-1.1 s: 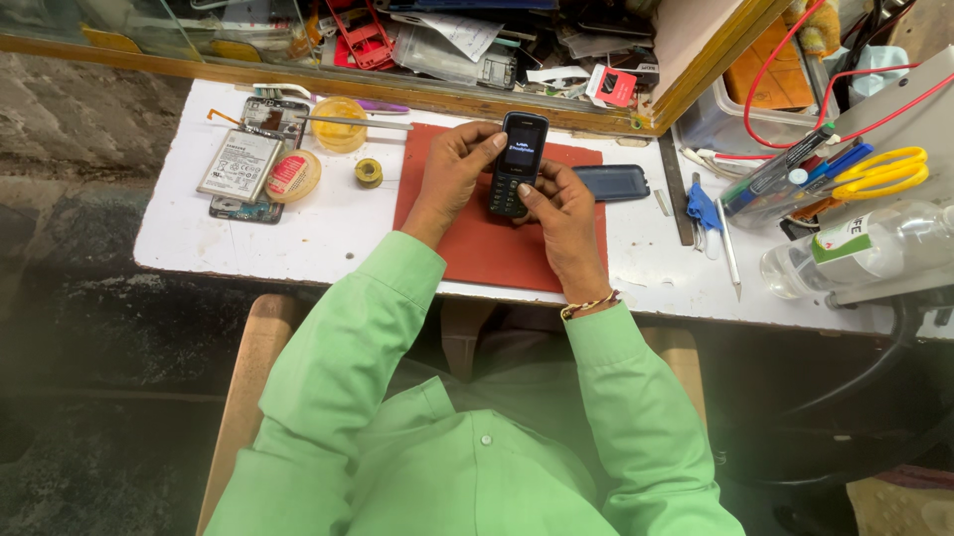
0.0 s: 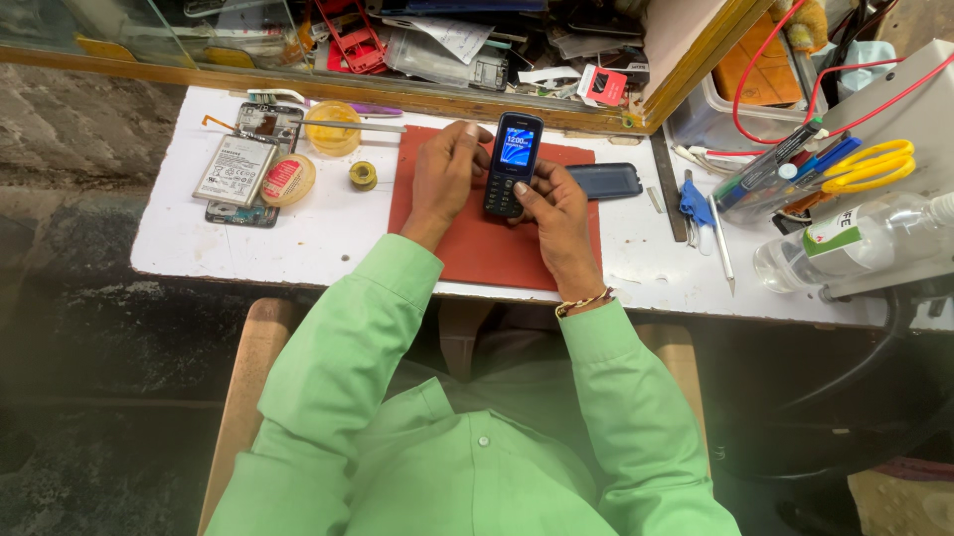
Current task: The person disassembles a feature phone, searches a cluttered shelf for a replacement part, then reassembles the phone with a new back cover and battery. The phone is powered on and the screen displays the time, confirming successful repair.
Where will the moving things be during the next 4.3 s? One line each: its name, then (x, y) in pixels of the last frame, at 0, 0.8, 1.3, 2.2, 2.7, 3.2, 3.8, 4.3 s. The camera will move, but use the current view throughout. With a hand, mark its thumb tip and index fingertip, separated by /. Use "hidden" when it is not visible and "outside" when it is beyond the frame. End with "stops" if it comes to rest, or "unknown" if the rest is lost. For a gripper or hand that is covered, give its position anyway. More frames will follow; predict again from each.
black feature phone: (513, 165) (514, 163) (518, 160) (523, 141) stops
left hand: (471, 127)/(489, 144) (446, 129)/(472, 167) (456, 139)/(476, 165) (504, 140)/(506, 137) (513, 139)/(515, 133) stops
right hand: (519, 183)/(519, 165) (521, 180)/(522, 162) (525, 179)/(527, 159) (540, 157)/(533, 138) (547, 154)/(541, 134) stops

